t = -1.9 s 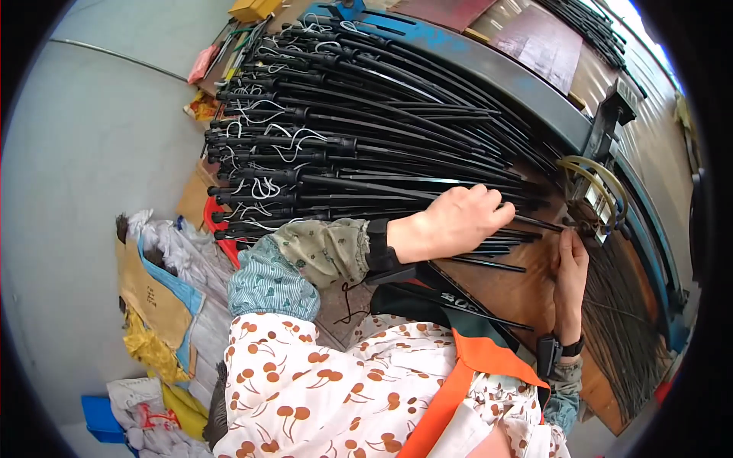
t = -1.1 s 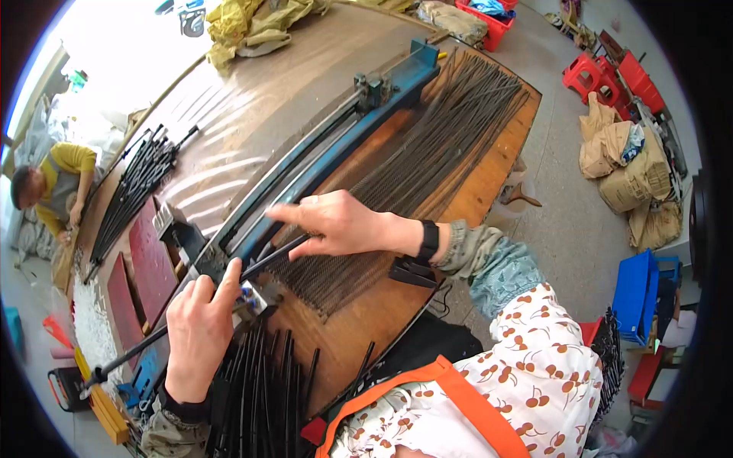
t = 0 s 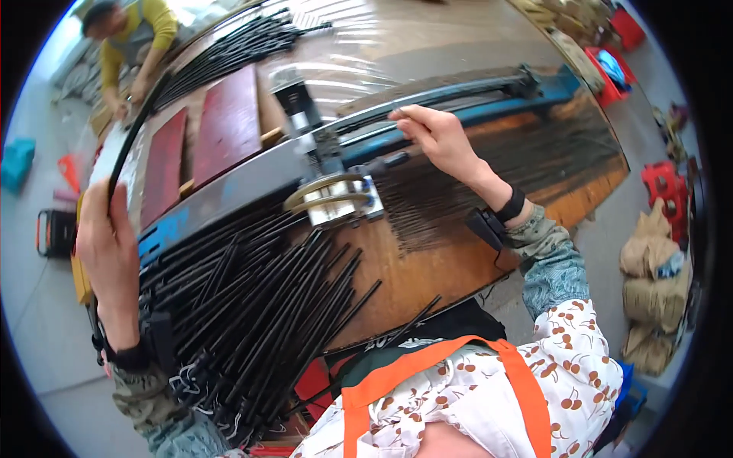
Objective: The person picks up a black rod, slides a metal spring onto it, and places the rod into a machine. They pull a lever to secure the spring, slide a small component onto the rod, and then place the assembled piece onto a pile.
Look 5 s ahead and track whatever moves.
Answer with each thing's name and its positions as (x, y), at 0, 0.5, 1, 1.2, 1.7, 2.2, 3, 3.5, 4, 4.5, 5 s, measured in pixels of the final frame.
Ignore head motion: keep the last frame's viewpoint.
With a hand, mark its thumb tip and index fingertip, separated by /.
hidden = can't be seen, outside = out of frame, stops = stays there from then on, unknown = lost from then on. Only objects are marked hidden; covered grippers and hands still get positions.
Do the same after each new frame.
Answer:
black rod with handle: (112, 200) (120, 270) (207, 178) (214, 178) (219, 178) (230, 176) hidden hidden hidden hidden hidden
black rod with handle: hidden hidden hidden hidden hidden hidden (252, 301) (283, 314) (297, 299) (303, 296) (303, 297)
long metal spring: (332, 29) (236, 38) (423, 94) (429, 94) (396, 109) (348, 123) hidden hidden hidden hidden hidden
long metal spring: hidden hidden hidden hidden hidden hidden hidden (484, 220) (492, 218) (504, 220) (508, 221)
left hand: (115, 190)/(108, 177) (128, 252)/(120, 237) (269, 151)/(265, 142) (282, 146)/(270, 151) (283, 152)/(273, 156) (272, 154)/(260, 160) (289, 259)/(283, 261) (362, 275)/(360, 262) (362, 276)/(375, 249) (365, 275)/(380, 250) (330, 289)/(350, 262)
right hand: (396, 121)/(388, 115) (279, 148)/(286, 140) (491, 79)/(491, 76) (489, 81)/(491, 78) (473, 108)/(463, 90) (409, 169)/(402, 150) (407, 242)/(409, 236) (403, 231)/(394, 225) (403, 245)/(397, 232) (402, 256)/(402, 243) (406, 255)/(409, 245)

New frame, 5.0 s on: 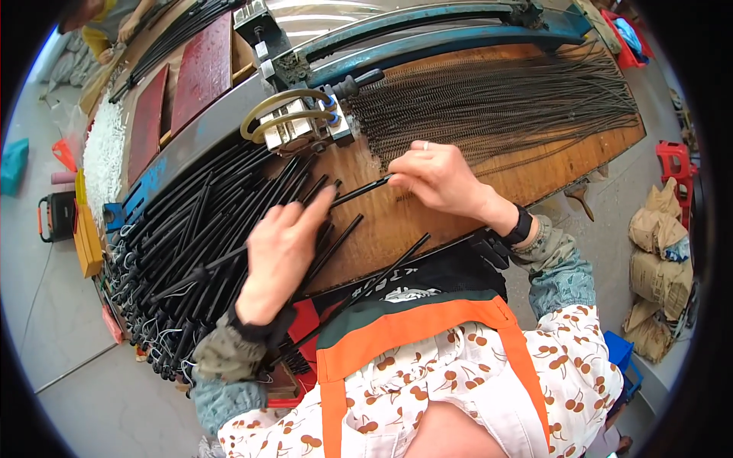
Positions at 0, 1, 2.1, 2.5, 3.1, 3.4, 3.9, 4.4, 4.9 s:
black rod with handle: (275, 235) (300, 200) (266, 39) (201, 97) (66, 188) (92, 221) (105, 214) (169, 136) (174, 128)
long metal spring: (510, 155) (502, 156) (498, 75) (463, 63) outside outside (272, 27) (422, 21) (369, 26)
left hand: (305, 226)/(324, 195) (347, 200)/(372, 174) (299, 53)/(331, 23) (215, 118)/(257, 64) (73, 172)/(66, 155) (100, 205)/(91, 187) (124, 186)/(119, 165) (251, 88)/(241, 88) (254, 86)/(246, 89)
right hand: (388, 188)/(392, 176) (407, 187)/(388, 154) (481, 76)/(483, 56) (423, 68)/(421, 36) (321, 28)/(317, 30) (241, 61)/(247, 54) (357, 17)/(352, 16) (491, 10)/(490, 6) (464, 31)/(449, 13)

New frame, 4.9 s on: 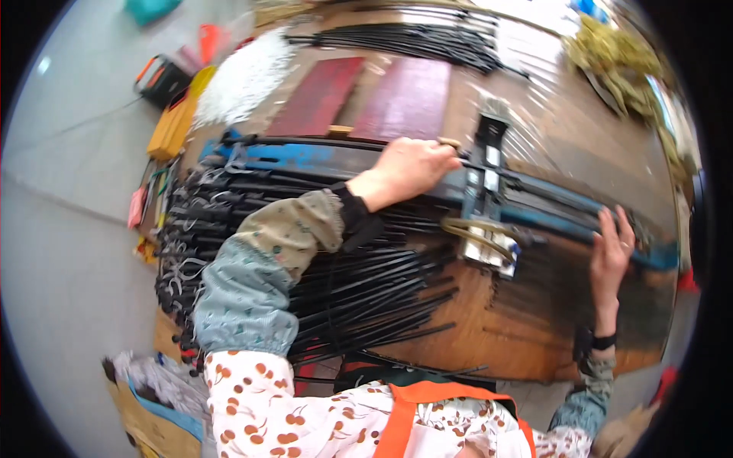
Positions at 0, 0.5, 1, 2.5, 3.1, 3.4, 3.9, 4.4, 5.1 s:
black rod with handle: (378, 144) (371, 151) (350, 100) (333, 57) stops
black rod with handle: hidden hidden hidden (469, 241) (492, 169) (452, 182) (422, 191) (293, 108) (263, 156)
long metal spring: (561, 197) (514, 177) hidden hidden hidden hidden hidden hidden hidden
long metal spring: hidden hidden hidden (591, 285) (605, 278) (585, 276) (585, 267) (570, 82) (497, 37)
left hand: (454, 166)/(445, 160) (448, 162)/(433, 159) (409, 125)/(408, 115) (479, 243)/(520, 232) (491, 185)/(530, 179) (459, 189)/(508, 181) (419, 200)/(486, 192) (319, 99)/(325, 70) (282, 152)/(284, 129)
right hand: (603, 234)/(604, 216) (536, 251)/(543, 228) (505, 283)/(520, 246) (559, 275)/(577, 254) (574, 257)/(603, 230) (563, 240)/(560, 238) (553, 253)/(561, 237) (528, 171)/(529, 165) (486, 138)/(487, 133)

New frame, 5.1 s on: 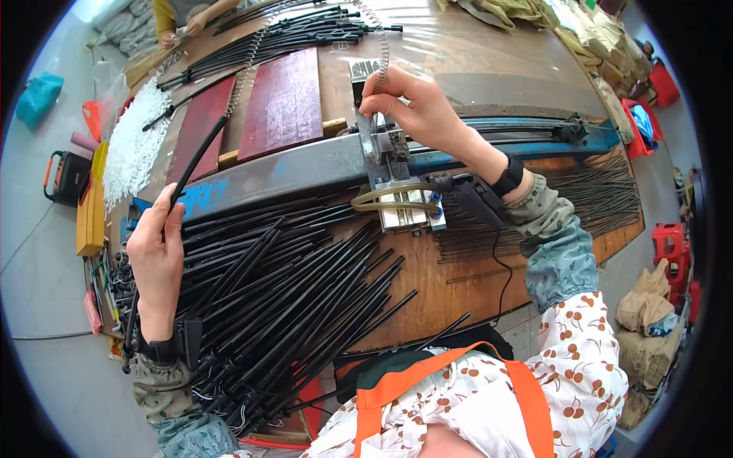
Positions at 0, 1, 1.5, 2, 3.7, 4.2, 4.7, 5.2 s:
black rod with handle: (163, 218) (267, 155) (258, 164) (285, 154) hidden hidden hidden hidden
black rod with handle: hidden hidden hidden hidden (321, 286) (393, 234) (447, 150) (384, 150)
long metal spring: (344, 3) (488, 122) (476, 125) (410, 131) hidden hidden hidden hidden
long metal spring: hidden hidden hidden hidden (533, 240) (553, 227) (565, 202) (548, 211)
left hand: (177, 206)/(171, 182) (348, 143)/(331, 140) (348, 148)/(338, 143) (336, 144)/(323, 147) (414, 269)/(403, 266) (428, 232)/(447, 219) (454, 158)/(490, 138) (405, 159)/(448, 139)
right hand: (364, 106)/(364, 100) (546, 124)/(544, 119) (540, 129)/(538, 118) (475, 194)/(476, 169) (442, 263)/(439, 247) (495, 229)/(505, 205) (527, 177)/(538, 149) (498, 187)/(509, 158)

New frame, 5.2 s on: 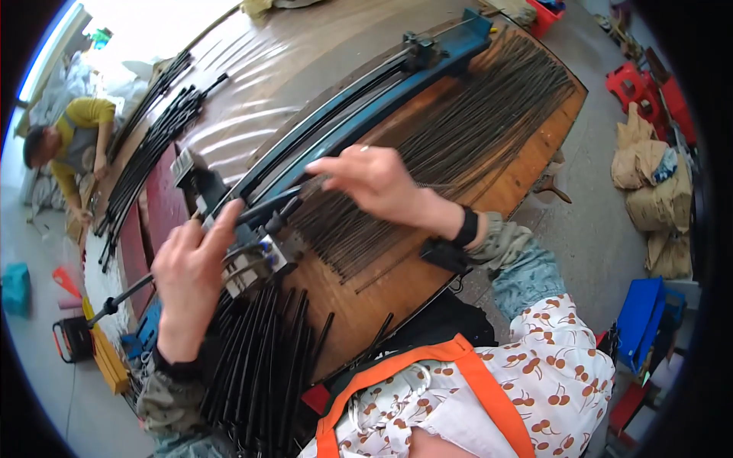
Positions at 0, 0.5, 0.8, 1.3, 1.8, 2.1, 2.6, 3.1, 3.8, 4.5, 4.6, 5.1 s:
black rod with handle: (189, 254) (106, 300) (96, 317) (122, 352) (167, 276) (168, 275) (175, 267) (172, 273) (169, 275) (174, 268) (172, 267) hidden
long metal spring: (401, 177) (276, 148) (184, 85) (168, 188) (332, 107) (333, 112) (260, 169) (241, 186) (254, 173) (239, 190) hidden hidden
black machine lever: (289, 210) (289, 210) (289, 210) (289, 210) (289, 210) (289, 210) (289, 210) (297, 209) (316, 193) (292, 211) (300, 202) (285, 215)
left hand: (220, 239)/(231, 203) (117, 289)/(107, 274) (98, 311)/(85, 294) (127, 329)/(113, 313) (202, 230)/(196, 232) (205, 235)/(203, 240) (199, 235)/(196, 243) (194, 246)/(192, 254) (207, 227)/(203, 239) (206, 232)/(200, 243) (203, 227)/(194, 236) (190, 327)/(185, 331)
right hand: (327, 193)/(310, 164) (311, 151)/(298, 139) (212, 202)/(211, 197) (220, 188)/(218, 184) (384, 67)/(384, 64) (386, 71)/(383, 67) (325, 196)/(312, 175) (306, 208)/(296, 190) (347, 184)/(334, 172) (312, 202)/(305, 194) (316, 214)/(302, 193) (334, 214)/(320, 210)

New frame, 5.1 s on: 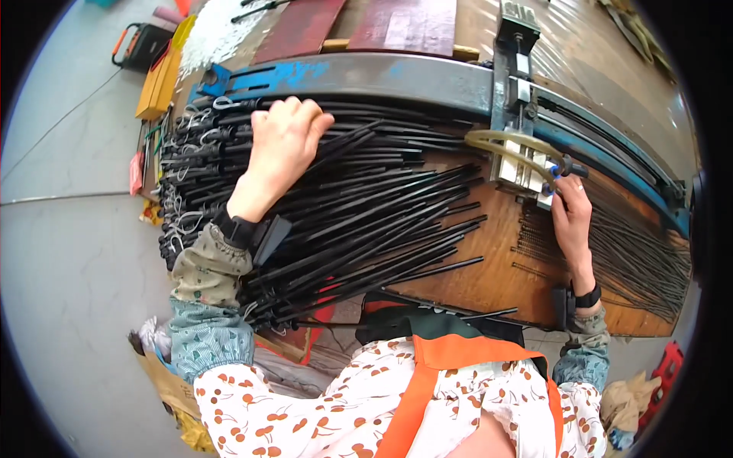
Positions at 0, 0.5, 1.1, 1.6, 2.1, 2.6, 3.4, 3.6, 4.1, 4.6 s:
black rod with handle: hidden (281, 160) (293, 190) (409, 209) (549, 108) (562, 88) (433, 100) (343, 15) (226, 54) (232, 76)
long metal spring: hidden (614, 244) (606, 262) (616, 279) (650, 237) (648, 239) (620, 225) (611, 126) outside (509, 27)
left hand: (329, 117)/(316, 115) (337, 148)/(327, 140) (352, 178)/(366, 165) (480, 229)/(515, 214) (557, 129)/(595, 128) (564, 110)/(605, 118) (431, 99)/(475, 83) (353, 30)/(377, 5) (238, 53)/(244, 21) (275, 58)/(287, 25)
right hand: (554, 192)/(551, 177) (555, 193)/(557, 190) (545, 204)/(549, 206) (532, 243)/(538, 221) (628, 211)/(646, 197) (631, 188)/(654, 173) (592, 173)/(614, 152) (618, 160)/(626, 145) (499, 54)/(492, 43) (579, 93)/(578, 85)

